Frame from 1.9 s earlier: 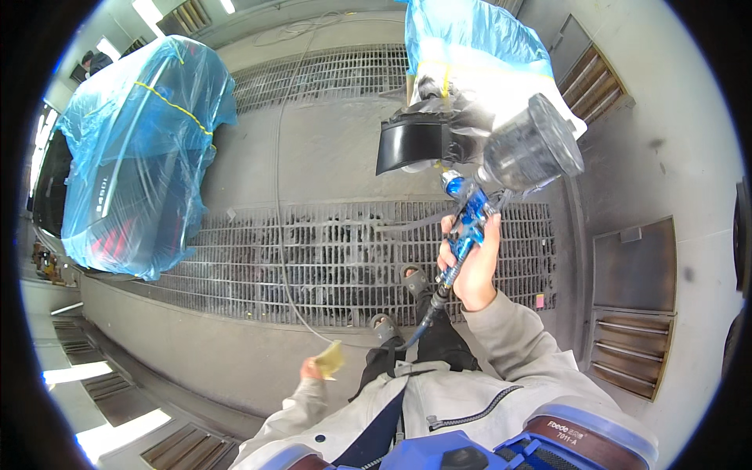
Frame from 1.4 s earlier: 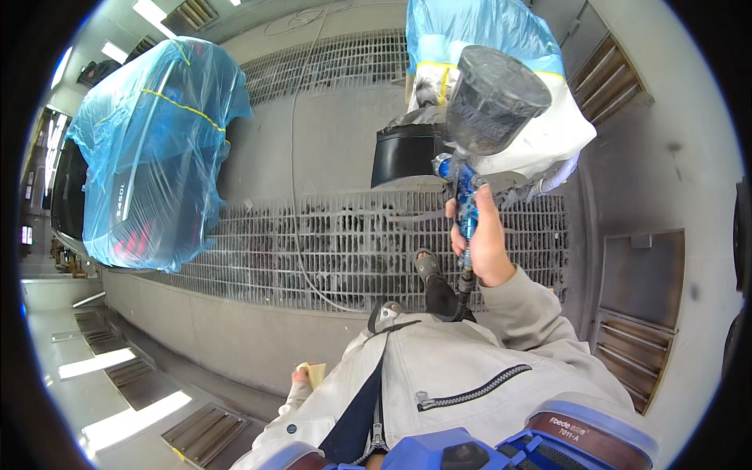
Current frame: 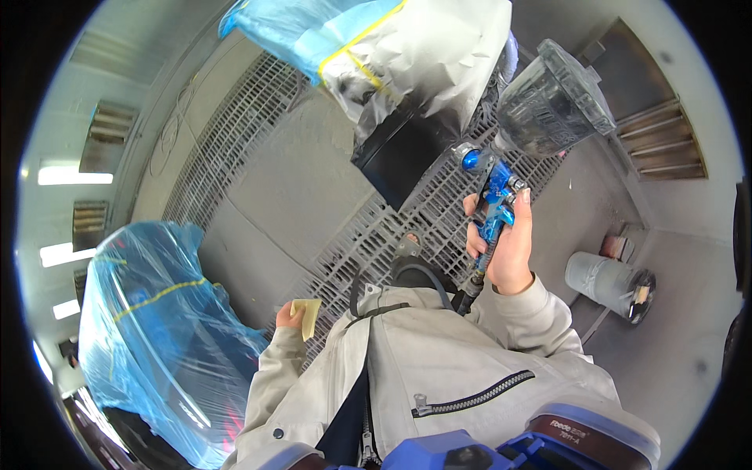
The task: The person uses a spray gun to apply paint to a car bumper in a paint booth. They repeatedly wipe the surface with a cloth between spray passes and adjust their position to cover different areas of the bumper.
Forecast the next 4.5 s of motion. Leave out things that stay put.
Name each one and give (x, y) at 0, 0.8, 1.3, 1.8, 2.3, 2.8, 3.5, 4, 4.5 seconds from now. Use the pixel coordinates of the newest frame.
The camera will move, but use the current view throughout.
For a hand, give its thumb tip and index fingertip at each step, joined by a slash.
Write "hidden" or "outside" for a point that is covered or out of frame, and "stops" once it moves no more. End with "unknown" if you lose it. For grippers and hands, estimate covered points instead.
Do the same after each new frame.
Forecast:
blue spray gun with paint cup: (501, 172) (495, 199) (411, 235) (382, 254) (359, 238) (336, 223) (327, 252) (325, 256) (333, 260)
yellow wiping cloth: (308, 316) (279, 213) (276, 171) (290, 154) (291, 150) (303, 137) (278, 125) (271, 124) (267, 127)
left hand: (300, 307)/(299, 303) (279, 201)/(276, 199) (280, 158)/(278, 155) (286, 147)/(289, 143) (292, 139)/(292, 138) (299, 127)/(304, 123) (276, 122)/(283, 119) (271, 123)/(279, 119) (265, 123)/(270, 122)
right hand: (527, 187)/(478, 186) (513, 226)/(460, 206) (406, 272)/(383, 234) (370, 294)/(355, 245) (323, 273)/(320, 228) (297, 254)/(314, 208) (287, 268)/(337, 242) (287, 269)/(342, 251) (297, 260)/(348, 247)

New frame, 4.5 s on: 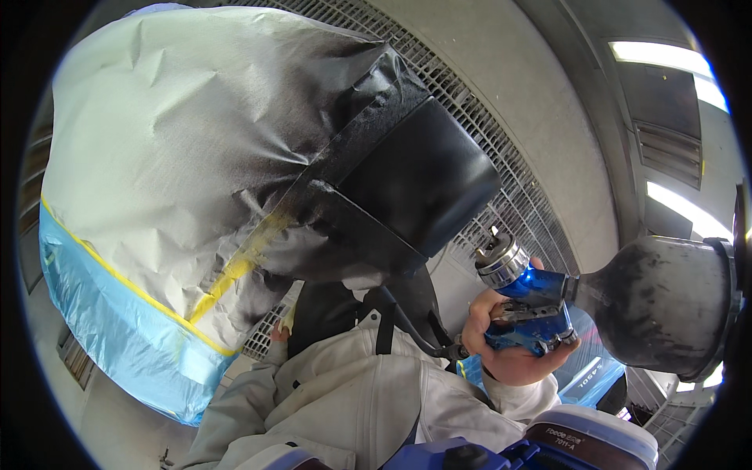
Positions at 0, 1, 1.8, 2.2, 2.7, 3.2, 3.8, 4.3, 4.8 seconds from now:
blue spray gun with paint cup: (552, 291) (566, 305) (580, 275) (587, 260) (624, 268) (619, 288) (598, 292) (594, 311) (587, 308)
yellow wiping cloth: (288, 318) (292, 298) hidden hidden (330, 306) (347, 289) (380, 298) (281, 271) (284, 274)
left hand: (284, 323)/(282, 316) (288, 299)/(282, 291) (276, 274)/(268, 271) (303, 275)/(298, 282) (334, 293)/(315, 292) (343, 274)/(333, 276) (370, 291)/(367, 280) (356, 243)/(355, 219) (361, 245)/(358, 220)
right hand: (564, 348)/(519, 260) (602, 370)/(532, 287) (613, 294)/(544, 285) (617, 272)/(551, 279) (654, 290)/(587, 283) (655, 308)/(584, 299) (638, 309)/(563, 297) (630, 327)/(560, 310) (625, 323)/(555, 306)

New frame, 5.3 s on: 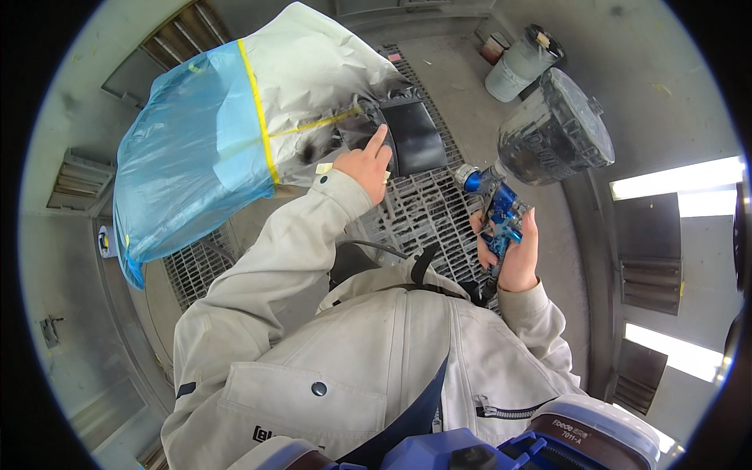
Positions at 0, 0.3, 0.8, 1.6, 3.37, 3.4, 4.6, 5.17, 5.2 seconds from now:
blue spray gun with paint cup: (501, 194) (502, 194) (503, 193) (501, 196) (477, 225) (477, 225) (476, 231) stops
yellow wiping cloth: (325, 169) (327, 169) (329, 171) (372, 186) (347, 135) (347, 135) (391, 147) stops
left hand: (373, 177)/(379, 159) (374, 178)/(380, 159) (375, 179)/(381, 163) (375, 187)/(380, 171) (378, 173)/(394, 155) (378, 172)/(395, 154) (382, 149)/(399, 127) stops
right hand: (534, 205)/(481, 206) (533, 206)/(483, 211) (534, 205)/(481, 210) (526, 207)/(483, 207) (498, 244)/(458, 230) (498, 243)/(458, 229) (498, 250)/(459, 231) stops

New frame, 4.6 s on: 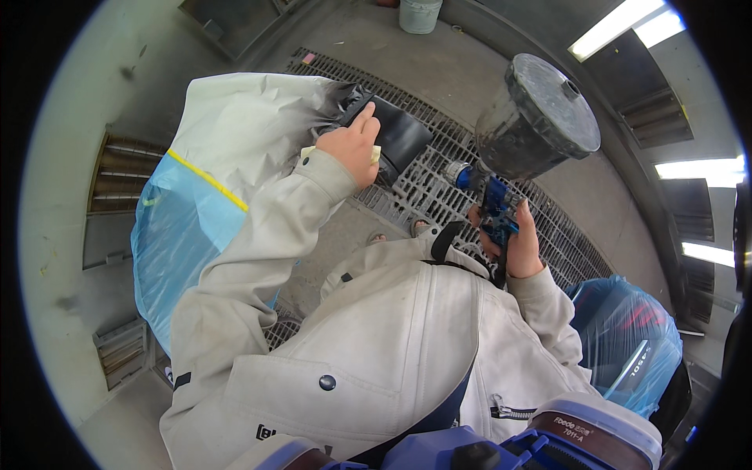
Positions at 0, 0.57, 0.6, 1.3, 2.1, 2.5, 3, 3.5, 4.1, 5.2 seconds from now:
blue spray gun with paint cup: (495, 189) (494, 189) (494, 190) (493, 185) (494, 181) (494, 179) (500, 172) (493, 187) (502, 188) (487, 171)
yellow wiping cloth: (371, 154) (373, 155) (372, 154) (371, 159) (367, 153) (375, 165) (376, 175) (378, 177) (378, 181) (320, 149)
left hand: (365, 161)/(367, 132) (365, 163)/(367, 134) (365, 162)/(366, 133) (364, 165)/(367, 136) (360, 157)/(357, 138) (368, 171)/(367, 145) (371, 182)/(371, 156) (370, 184)/(371, 157) (370, 190)/(372, 162) (371, 162)/(375, 134)
right hand: (524, 198)/(479, 196) (524, 197)/(479, 200) (525, 197)/(479, 201) (524, 191)/(477, 202) (527, 188)/(479, 197) (529, 185)/(479, 196) (532, 177)/(485, 189) (530, 185)/(478, 200) (537, 193)/(484, 206) (524, 178)/(468, 193)

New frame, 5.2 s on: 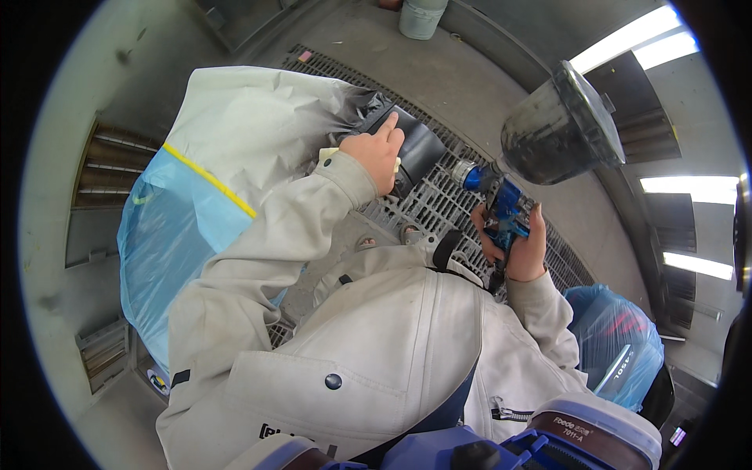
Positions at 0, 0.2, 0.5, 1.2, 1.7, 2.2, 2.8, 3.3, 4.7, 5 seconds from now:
blue spray gun with paint cup: (505, 190) (504, 192) (504, 198) (501, 201) (508, 207) (512, 203) (521, 198) (519, 191) (518, 179) (521, 178)
yellow wiping cloth: (330, 154) (320, 158) (326, 152) (328, 152) (381, 173) (365, 190) (401, 220) (407, 219) (379, 218) (362, 118)
left hand: (382, 171)/(388, 142) (370, 176)/(379, 149) (376, 173)/(386, 143) (379, 166)/(387, 140) (370, 176)/(375, 152) (356, 194)/(360, 171) (392, 221)/(398, 199) (424, 207)/(401, 185) (357, 225)/(357, 203) (388, 127)/(374, 97)
right hand: (540, 200)/(484, 209) (538, 204)/(483, 209) (537, 209)/(481, 214) (535, 215)/(479, 218) (538, 220)/(487, 220) (544, 212)/(493, 218) (548, 203)/(503, 208) (545, 196)/(504, 195) (547, 173)/(507, 201) (551, 176)/(508, 197)

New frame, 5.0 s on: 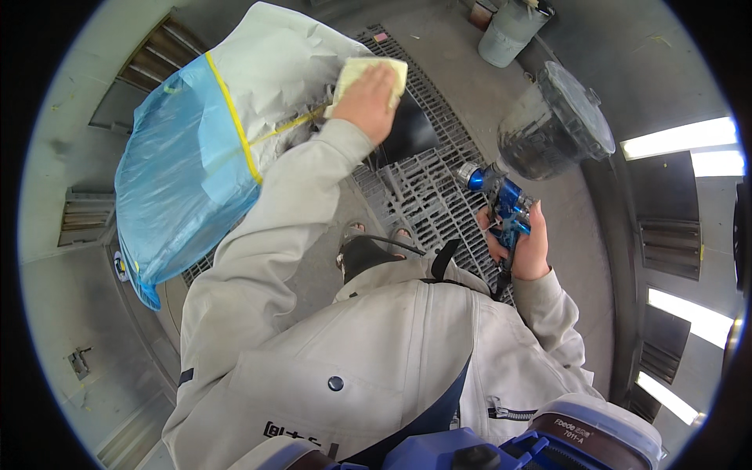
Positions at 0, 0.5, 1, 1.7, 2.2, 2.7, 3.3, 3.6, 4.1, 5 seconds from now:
yellow wiping cloth: (371, 81) (381, 114) (338, 73) (343, 135) (399, 130) (342, 146) (340, 100) (388, 85) (347, 90) (333, 82)
left hand: (393, 97)/(390, 67) (396, 155)/(413, 116) (369, 89)/(365, 65) (322, 136)/(338, 118) (412, 169)/(425, 135) (316, 139)/(335, 125) (346, 136)/(367, 102) (397, 121)/(416, 91) (346, 118)/(376, 86) (390, 116)/(419, 90)
right hand: (540, 197)/(487, 207) (540, 197)/(491, 204) (539, 197)/(488, 208) (547, 200)/(490, 209) (545, 198)/(491, 208) (544, 201)/(493, 208) (542, 204)/(490, 204) (546, 206)/(491, 203) (553, 214)/(489, 205) (556, 225)/(484, 209)

